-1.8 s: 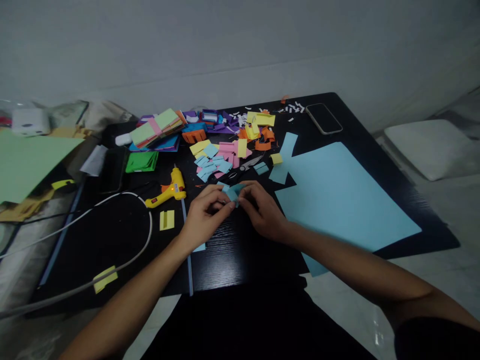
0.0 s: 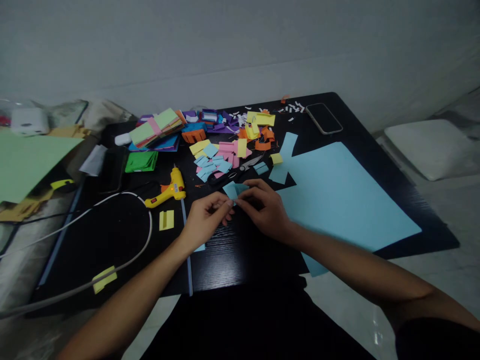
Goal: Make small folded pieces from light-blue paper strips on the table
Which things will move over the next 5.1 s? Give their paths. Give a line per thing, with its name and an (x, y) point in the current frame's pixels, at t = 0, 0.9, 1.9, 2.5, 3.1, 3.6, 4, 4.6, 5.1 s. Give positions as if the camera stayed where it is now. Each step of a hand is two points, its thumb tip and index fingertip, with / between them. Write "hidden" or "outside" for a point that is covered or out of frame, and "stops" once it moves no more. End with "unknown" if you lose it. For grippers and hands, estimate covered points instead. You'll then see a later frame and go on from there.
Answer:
small folded light-blue paper piece: (234, 191) (233, 191) (232, 192) (233, 192) (234, 190) (230, 195) (236, 210) (232, 211) (233, 213)
left hand: (235, 202)/(233, 208) (231, 201)/(230, 208) (233, 202)/(231, 208) (231, 200)/(230, 208) (234, 204)/(225, 186) (224, 198)/(225, 194) (230, 207)/(233, 201) (228, 207)/(227, 203) (227, 206)/(227, 204)
right hand: (239, 200)/(239, 201) (237, 205)/(237, 202) (240, 203)/(237, 201) (238, 203)/(235, 203) (239, 204)/(233, 206) (242, 198)/(244, 188) (233, 203)/(232, 199) (233, 212)/(232, 204) (233, 216)/(235, 205)

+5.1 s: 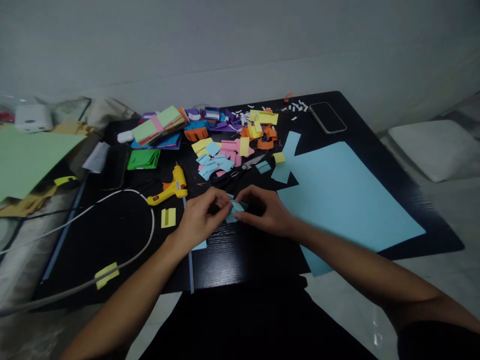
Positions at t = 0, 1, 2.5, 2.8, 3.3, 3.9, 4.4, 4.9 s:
small folded light-blue paper piece: (235, 211) (236, 216) (231, 222) (231, 227) (231, 230) (231, 233) stops
left hand: (229, 204)/(229, 202) (233, 209)/(238, 210) (231, 215)/(232, 213) (231, 223)/(231, 221) (230, 223)/(231, 225) (229, 227)/(231, 229) (232, 232)/(230, 235) (233, 230)/(231, 233)
right hand: (235, 214)/(237, 203) (239, 207)/(236, 205) (235, 223)/(233, 214) (234, 227)/(232, 219) (234, 229)/(232, 221) (232, 234)/(231, 224) stops

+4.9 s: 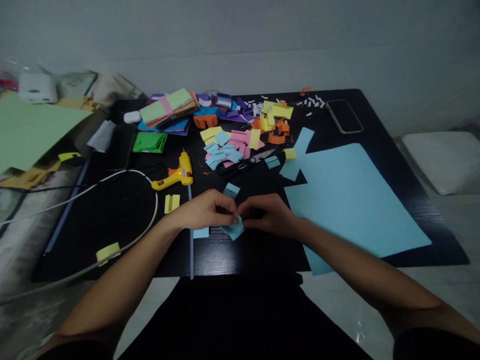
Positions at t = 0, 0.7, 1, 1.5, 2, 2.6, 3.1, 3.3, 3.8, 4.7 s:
small folded light-blue paper piece: (234, 227) (235, 224) (234, 226) (238, 213) (238, 206) (238, 209) (237, 212) (239, 208) (240, 199) (241, 199)
left hand: (238, 222)/(234, 225) (237, 218)/(236, 221) (235, 218)/(234, 221) (228, 216)/(238, 209) (237, 208)/(232, 204) (238, 201)/(231, 209) (243, 210)/(230, 209) (241, 207)/(227, 204) (239, 200)/(230, 194) (238, 199)/(233, 193)
right hand: (237, 228)/(234, 217) (239, 226)/(238, 215) (239, 226)/(234, 216) (243, 218)/(243, 214) (240, 209)/(243, 204) (240, 214)/(243, 207) (240, 214)/(242, 210) (240, 211)/(245, 206) (243, 199)/(250, 190) (241, 201)/(249, 197)

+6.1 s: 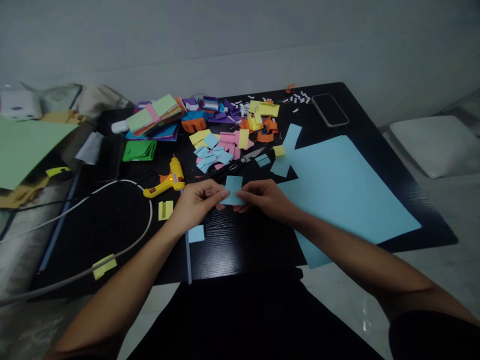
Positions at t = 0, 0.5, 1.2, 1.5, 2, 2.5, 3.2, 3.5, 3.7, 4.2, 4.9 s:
small folded light-blue paper piece: (233, 191) (231, 191) (228, 191) (233, 186) (239, 195) (233, 201) stops
left hand: (231, 194)/(226, 197) (231, 193)/(226, 196) (233, 192)/(225, 199) (227, 191)/(224, 192) (226, 201)/(233, 199) (227, 191)/(228, 182) (230, 193)/(231, 191) (231, 193)/(233, 190) (236, 196)/(234, 193) (234, 195)/(233, 196) (236, 198)/(234, 198)
right hand: (234, 195)/(236, 201) (233, 195)/(236, 199) (233, 200)/(238, 197) (237, 189)/(239, 184) (237, 190)/(240, 180) (233, 201)/(237, 194) stops

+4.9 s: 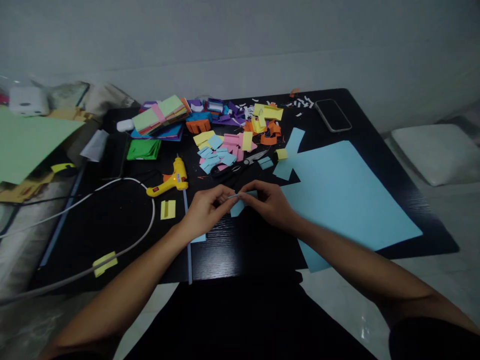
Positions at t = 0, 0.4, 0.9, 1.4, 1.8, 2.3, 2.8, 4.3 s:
small folded light-blue paper piece: (239, 204) (239, 203) (239, 205) (236, 193) (234, 193) (234, 202) stops
right hand: (239, 195)/(238, 195) (239, 194)/(240, 196) (238, 195)/(239, 197) (238, 197)/(245, 181) (240, 196)/(241, 190) stops

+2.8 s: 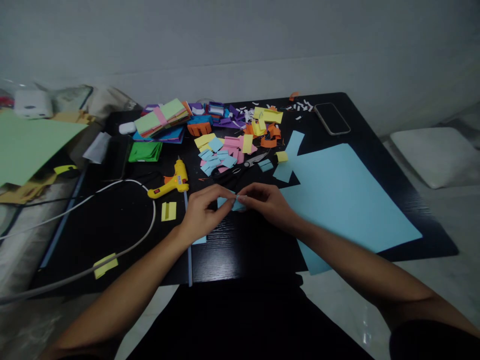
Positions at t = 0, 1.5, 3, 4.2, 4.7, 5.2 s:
small folded light-blue paper piece: (234, 203) (237, 201) (236, 201) (238, 198) (236, 185) (235, 188)
left hand: (233, 200)/(235, 200) (236, 198)/(232, 197) (237, 200)/(237, 194) (236, 197)/(238, 196) (235, 198)/(237, 195) (236, 198)/(231, 181)
right hand: (237, 199)/(237, 198) (238, 200)/(239, 195) (238, 198)/(239, 196) (240, 196)/(240, 197) (240, 196)/(243, 187) (239, 200)/(243, 190)

